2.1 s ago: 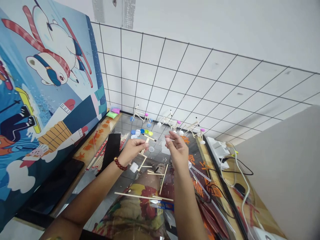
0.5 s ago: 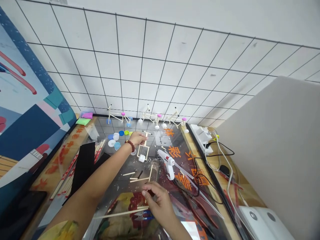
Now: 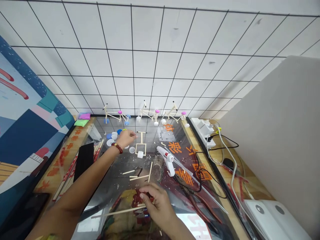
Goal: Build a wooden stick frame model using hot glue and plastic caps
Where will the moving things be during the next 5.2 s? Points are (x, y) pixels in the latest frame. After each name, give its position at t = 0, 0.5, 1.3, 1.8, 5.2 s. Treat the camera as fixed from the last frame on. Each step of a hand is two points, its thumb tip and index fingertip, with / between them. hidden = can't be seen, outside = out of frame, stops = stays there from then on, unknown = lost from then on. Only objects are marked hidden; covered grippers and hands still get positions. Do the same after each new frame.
white hot glue gun: (167, 159) (167, 159) (167, 159) (166, 156) (188, 142)
left hand: (137, 137)/(136, 137) (134, 134)/(138, 133) (134, 132)/(137, 129) (130, 226)/(142, 227) unknown
right hand: (143, 195)/(138, 195) (144, 197)/(137, 195) (146, 194)/(139, 192) (164, 174)/(170, 169) (178, 147)/(179, 144)

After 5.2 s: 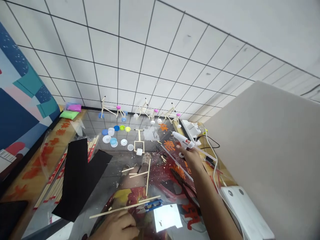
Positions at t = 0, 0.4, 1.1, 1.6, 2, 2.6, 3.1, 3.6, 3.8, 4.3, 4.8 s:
white hot glue gun: (184, 141) (184, 146) (180, 148) (181, 150) stops
right hand: (177, 145)/(176, 143) (178, 150)/(177, 147) (178, 154)/(178, 148) (181, 162)/(186, 156) (163, 182)/(168, 171) (163, 180)/(159, 180) (165, 189)/(160, 188) (156, 209)/(149, 206) (155, 210)/(149, 209) (154, 211)/(149, 213) (154, 211)/(151, 213)

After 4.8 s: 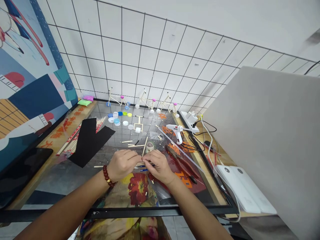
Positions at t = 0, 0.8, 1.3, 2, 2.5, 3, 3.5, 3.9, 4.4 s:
long wooden stick: (99, 167) (99, 167) (99, 167) (99, 167) (125, 166) (121, 168) (126, 169) (133, 156) (137, 157)
medium wooden stick: (145, 147) (145, 147) (145, 147) (145, 147) (145, 147) (144, 149) (149, 142) (149, 145) (149, 145)
left hand: (139, 159)/(140, 161) (138, 156)/(143, 155) (144, 160)/(146, 162) (130, 146)/(135, 142) (125, 167)/(123, 161) (121, 158)/(117, 160) (126, 171)/(121, 171) (133, 157)/(130, 158) (138, 158)/(137, 164)
right hand: (145, 161)/(142, 162) (151, 156)/(152, 164) (147, 159)/(144, 162) (151, 152)/(151, 153) (146, 161)/(147, 161) (141, 149)/(147, 152) (150, 147)/(152, 145) (142, 152)/(139, 143) (145, 154)/(144, 153)

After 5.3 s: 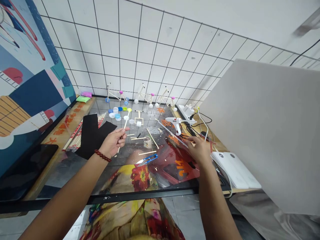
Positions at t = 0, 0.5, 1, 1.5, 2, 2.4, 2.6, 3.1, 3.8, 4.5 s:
long wooden stick: (123, 133) (126, 132) (128, 133) (130, 136) (132, 139) (133, 138) (133, 138) (135, 136) (135, 137) (131, 136)
red-handled cutting pliers: (181, 153) (181, 153) (175, 149) (152, 147) (141, 147) (142, 148) (142, 147) (144, 148) (141, 149) (143, 143)
left hand: (127, 131)/(129, 130) (127, 133)/(130, 131) (131, 135)/(133, 134) (132, 137)/(135, 137) (135, 139)/(137, 142) (135, 139)/(136, 144) (135, 139)/(135, 145) (135, 139)/(137, 143) (135, 139)/(137, 145) (135, 138)/(134, 144)
right hand: (186, 142)/(185, 141) (199, 147)/(200, 147) (184, 157)/(181, 155) (166, 165)/(157, 152) (159, 162)/(145, 152) (160, 160)/(149, 155) (159, 159)/(152, 152) (159, 160)/(148, 144) (157, 160)/(146, 146) (156, 147)/(149, 138)

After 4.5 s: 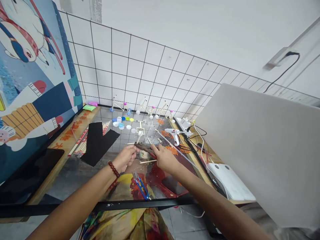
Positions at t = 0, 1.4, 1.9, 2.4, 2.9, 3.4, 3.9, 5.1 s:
long wooden stick: (135, 144) (128, 140) (137, 150) (142, 153) (135, 145) (136, 144) (140, 148) (138, 147)
red-handled cutting pliers: (148, 150) (165, 162) (166, 157) (166, 159) (156, 148) (148, 144) stops
left hand: (138, 147)/(138, 152) (131, 136)/(132, 137) (142, 149)/(141, 148) (147, 154)/(146, 157) (139, 147)/(138, 145) (141, 146)/(137, 147) (145, 151)/(141, 151) (140, 145)/(137, 145)
right hand: (157, 156)/(151, 148) (167, 169)/(162, 158) (168, 166)/(170, 163) (170, 168)/(173, 168) (157, 156)/(155, 155) (145, 153)/(146, 154) (143, 157)/(143, 160) (145, 155)/(145, 157)

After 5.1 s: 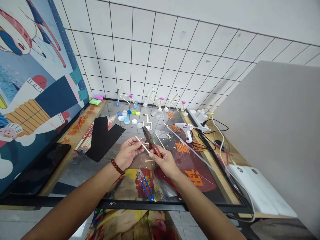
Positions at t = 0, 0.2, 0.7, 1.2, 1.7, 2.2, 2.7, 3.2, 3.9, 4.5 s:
long wooden stick: (142, 145) (144, 146) (137, 138) (135, 137) (136, 137) stops
left hand: (144, 142)/(141, 142) (144, 146)/(140, 132) (137, 138)/(141, 138) (137, 136)/(139, 136) (137, 138)/(139, 138) (137, 139)/(140, 138) (139, 137)/(140, 139) (140, 139)/(140, 136) (138, 138)/(140, 136) (139, 137)/(141, 137)
right hand: (149, 154)/(150, 155) (151, 153)/(151, 155) (151, 156)/(150, 151) (150, 160)/(148, 153) (152, 160)/(151, 158) (155, 157)/(152, 158) (158, 155)/(151, 153) (157, 158)/(153, 154) (153, 160)/(151, 156) (152, 162)/(153, 163)

